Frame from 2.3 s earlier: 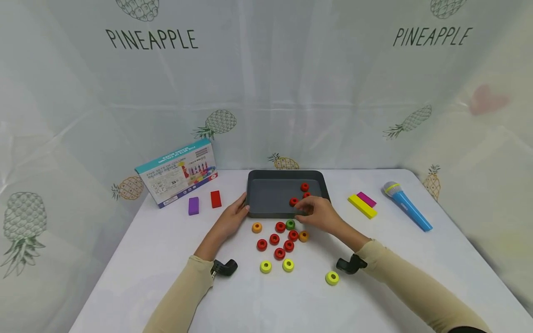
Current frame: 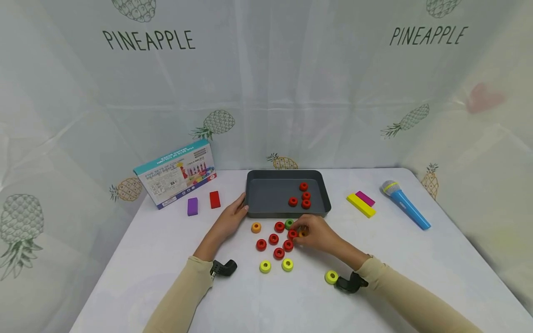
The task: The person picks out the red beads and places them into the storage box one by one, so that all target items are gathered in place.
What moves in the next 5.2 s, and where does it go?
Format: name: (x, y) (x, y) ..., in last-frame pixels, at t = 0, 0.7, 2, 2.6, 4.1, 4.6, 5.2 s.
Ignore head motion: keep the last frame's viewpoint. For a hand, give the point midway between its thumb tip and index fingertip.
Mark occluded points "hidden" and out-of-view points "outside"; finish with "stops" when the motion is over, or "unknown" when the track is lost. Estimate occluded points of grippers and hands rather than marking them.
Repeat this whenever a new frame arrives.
red bead: (292, 234) (293, 228) (293, 200) (292, 195) stops
right hand: (293, 238) (295, 232) (296, 203) (294, 195) (294, 192) (295, 190) (298, 193)

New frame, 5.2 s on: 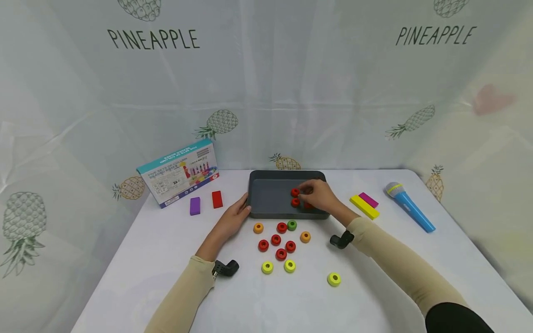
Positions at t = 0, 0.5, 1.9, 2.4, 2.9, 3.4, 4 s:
red bead: (291, 246) (291, 246) (291, 246) (291, 247) (291, 246) (290, 238) (290, 228)
right hand: (301, 194) (300, 205) (290, 245) (289, 250) (289, 249) (290, 243) (289, 232)

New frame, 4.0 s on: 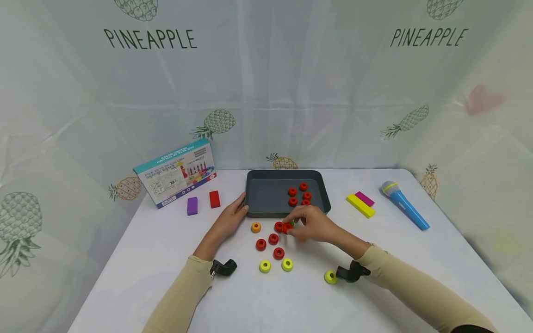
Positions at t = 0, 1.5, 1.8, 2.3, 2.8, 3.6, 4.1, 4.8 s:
red bead: (287, 228) (282, 204) stops
right hand: (286, 231) (283, 206) (283, 204) (283, 203) (282, 204) (283, 204) (283, 208) (281, 229)

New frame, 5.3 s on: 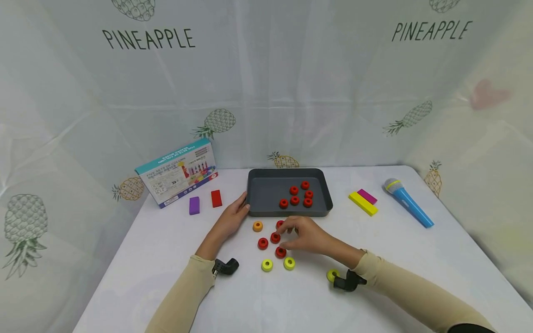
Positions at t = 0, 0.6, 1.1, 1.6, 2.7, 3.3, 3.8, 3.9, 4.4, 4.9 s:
red bead: (281, 253) (280, 252) (281, 251) (280, 249) (280, 236) (282, 224) (282, 211) (283, 208) (284, 200) (284, 196)
right hand: (279, 244) (279, 258) (279, 257) (278, 254) (278, 239) (280, 229) (282, 214) (282, 211) (285, 203) (285, 198)

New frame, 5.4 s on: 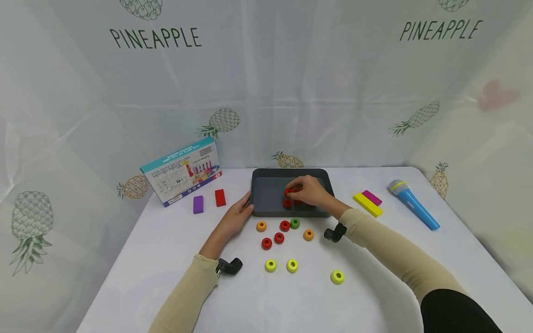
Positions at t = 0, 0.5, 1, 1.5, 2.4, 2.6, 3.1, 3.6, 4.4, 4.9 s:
right hand: (289, 193) (288, 192) (288, 194) (289, 191) (287, 207) (286, 212) (287, 223) (287, 227) (285, 229) (285, 231)

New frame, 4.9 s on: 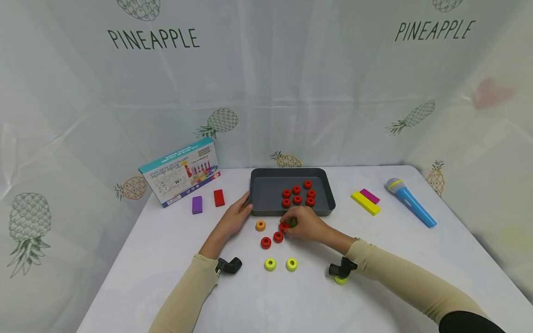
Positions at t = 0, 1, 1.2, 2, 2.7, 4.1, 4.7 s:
red bead: (283, 227) (280, 218) (278, 214) (274, 204) stops
right hand: (284, 230) (280, 221) (278, 218) (275, 207) (273, 202) stops

